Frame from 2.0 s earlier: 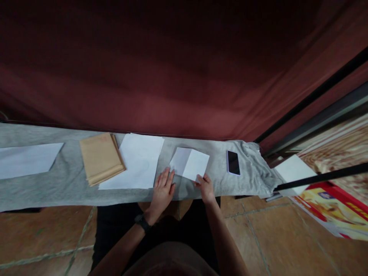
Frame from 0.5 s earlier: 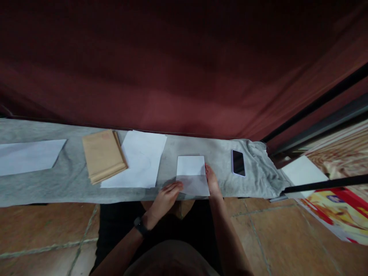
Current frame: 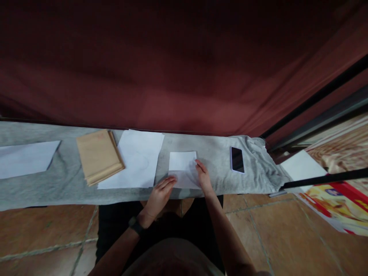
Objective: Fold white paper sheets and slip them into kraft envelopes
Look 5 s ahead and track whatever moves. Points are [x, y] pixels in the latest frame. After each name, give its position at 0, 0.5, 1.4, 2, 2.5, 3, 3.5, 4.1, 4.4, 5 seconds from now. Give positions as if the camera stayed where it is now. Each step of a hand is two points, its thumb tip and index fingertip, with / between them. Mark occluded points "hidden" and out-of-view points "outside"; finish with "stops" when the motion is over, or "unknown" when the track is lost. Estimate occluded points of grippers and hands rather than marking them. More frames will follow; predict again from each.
folded white paper sheet: [184, 170] [182, 169] [182, 163] stops
left hand: [174, 190]/[176, 184] [171, 186]/[172, 180] [171, 168]/[170, 170] [171, 161]/[168, 165] [171, 160]/[167, 162] [171, 160]/[169, 157] [181, 168]/[178, 158] [175, 175]/[175, 165] [180, 167]/[179, 159] [180, 164]/[177, 154]
right hand: [196, 166]/[195, 162] [196, 185]/[189, 176] [194, 167]/[193, 169] [194, 161]/[194, 162] [186, 163]/[187, 156] [183, 166]/[186, 157] [183, 167]/[185, 156] [180, 169]/[180, 160] [181, 170]/[182, 161] [193, 166]/[195, 158]

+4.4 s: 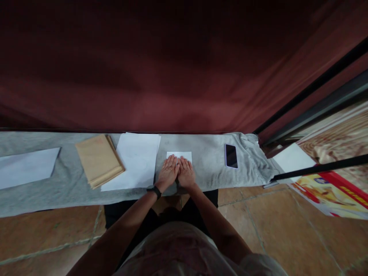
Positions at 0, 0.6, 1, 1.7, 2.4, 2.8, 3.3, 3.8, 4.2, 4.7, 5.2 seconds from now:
folded white paper sheet: [179, 159] [179, 161] [179, 159] [179, 160] [179, 160] [179, 160] [179, 159] [178, 152] [178, 159] stops
left hand: [177, 167]/[176, 159] [177, 164]/[174, 154] [180, 167]/[182, 157] [172, 166]/[170, 157] [178, 170]/[177, 160] [179, 171]/[182, 162] [181, 168]/[185, 166] unknown
right hand: [179, 169]/[179, 160] [189, 165]/[192, 157] [177, 162]/[176, 155] [189, 164]/[191, 155] [186, 168]/[188, 159] [191, 165]/[190, 158] [194, 163]/[193, 159] [190, 161]/[187, 161] [189, 163]/[188, 162] [191, 165]/[190, 160] [175, 173]/[175, 164]

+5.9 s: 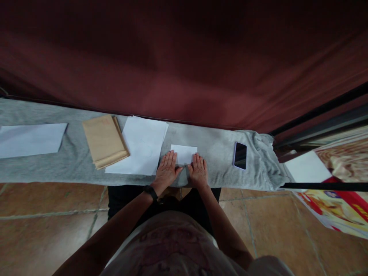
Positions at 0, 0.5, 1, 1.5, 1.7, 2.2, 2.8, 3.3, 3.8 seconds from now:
left hand: [181, 168]/[175, 154] [183, 168]/[181, 155] [187, 170]/[187, 157] [180, 167]/[178, 154] [178, 167]/[178, 155] [179, 167]/[178, 154] [179, 167]/[178, 155] [179, 168]/[177, 155] [180, 164]/[181, 153]
right hand: [189, 166]/[194, 156] [191, 166]/[196, 156] [191, 166]/[196, 156] [192, 166]/[196, 156] [183, 169]/[184, 158] [187, 169]/[192, 159] [187, 169]/[194, 159] [188, 169]/[194, 160] [190, 165]/[192, 157]

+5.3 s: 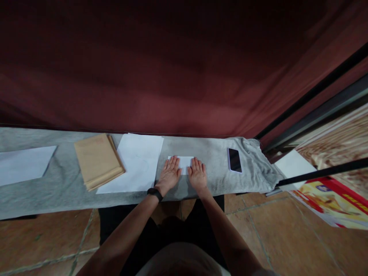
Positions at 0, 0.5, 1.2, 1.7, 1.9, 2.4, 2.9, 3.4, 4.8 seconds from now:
left hand: [180, 170]/[179, 160] [177, 170]/[179, 160] [177, 168]/[174, 158] [183, 173]/[182, 162] [186, 176]/[186, 165] [177, 174]/[175, 162] [176, 173]/[172, 162] [189, 173]/[188, 163] [184, 185]/[185, 175]
right hand: [190, 168]/[193, 160] [179, 169]/[179, 161] [188, 168]/[190, 159] [189, 168]/[193, 159] [189, 168]/[193, 159] [187, 170]/[189, 161] [188, 176]/[191, 165] [191, 176]/[192, 166] [183, 172]/[181, 164]

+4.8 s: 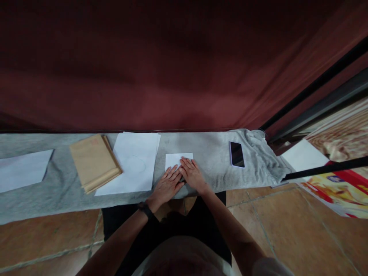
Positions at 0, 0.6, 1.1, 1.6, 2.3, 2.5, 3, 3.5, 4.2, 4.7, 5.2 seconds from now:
left hand: [183, 183]/[183, 173] [183, 183]/[183, 170] [183, 172]/[182, 161] [178, 166]/[175, 155] [183, 175]/[182, 163] [184, 178]/[183, 166] [181, 177]/[183, 166] [181, 179]/[177, 165] [177, 176]/[173, 164] [178, 167]/[175, 157] [171, 166]/[167, 157]
right hand: [181, 170]/[179, 161] [186, 167]/[187, 157] [188, 173]/[188, 163] [187, 173]/[189, 163] [188, 173]/[189, 163] [188, 172]/[188, 163] [181, 175]/[184, 164] [187, 177]/[191, 165] [189, 175]/[190, 165] [185, 170]/[187, 160] [188, 169]/[192, 159]

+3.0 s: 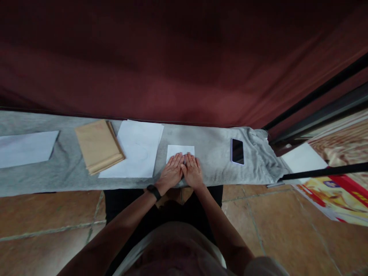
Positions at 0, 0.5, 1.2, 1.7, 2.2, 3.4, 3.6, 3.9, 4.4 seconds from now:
folded white paper sheet: [181, 154] [181, 155] [181, 155] [182, 154] [181, 154] [181, 157] [180, 156] [192, 146] [184, 160]
left hand: [181, 169]/[184, 158] [181, 170]/[178, 156] [178, 167]/[175, 155] [179, 159]/[177, 148] [173, 157]/[169, 148] [175, 156]/[172, 153] [175, 155]/[172, 152] [174, 151]/[173, 148] [174, 163]/[173, 153]
right hand: [182, 166]/[185, 156] [188, 168]/[192, 158] [189, 167]/[191, 157] [186, 162]/[189, 153] [189, 161]/[194, 152] [185, 160]/[188, 151] [181, 166]/[183, 154] [192, 154]/[187, 154] [194, 160]/[194, 159]

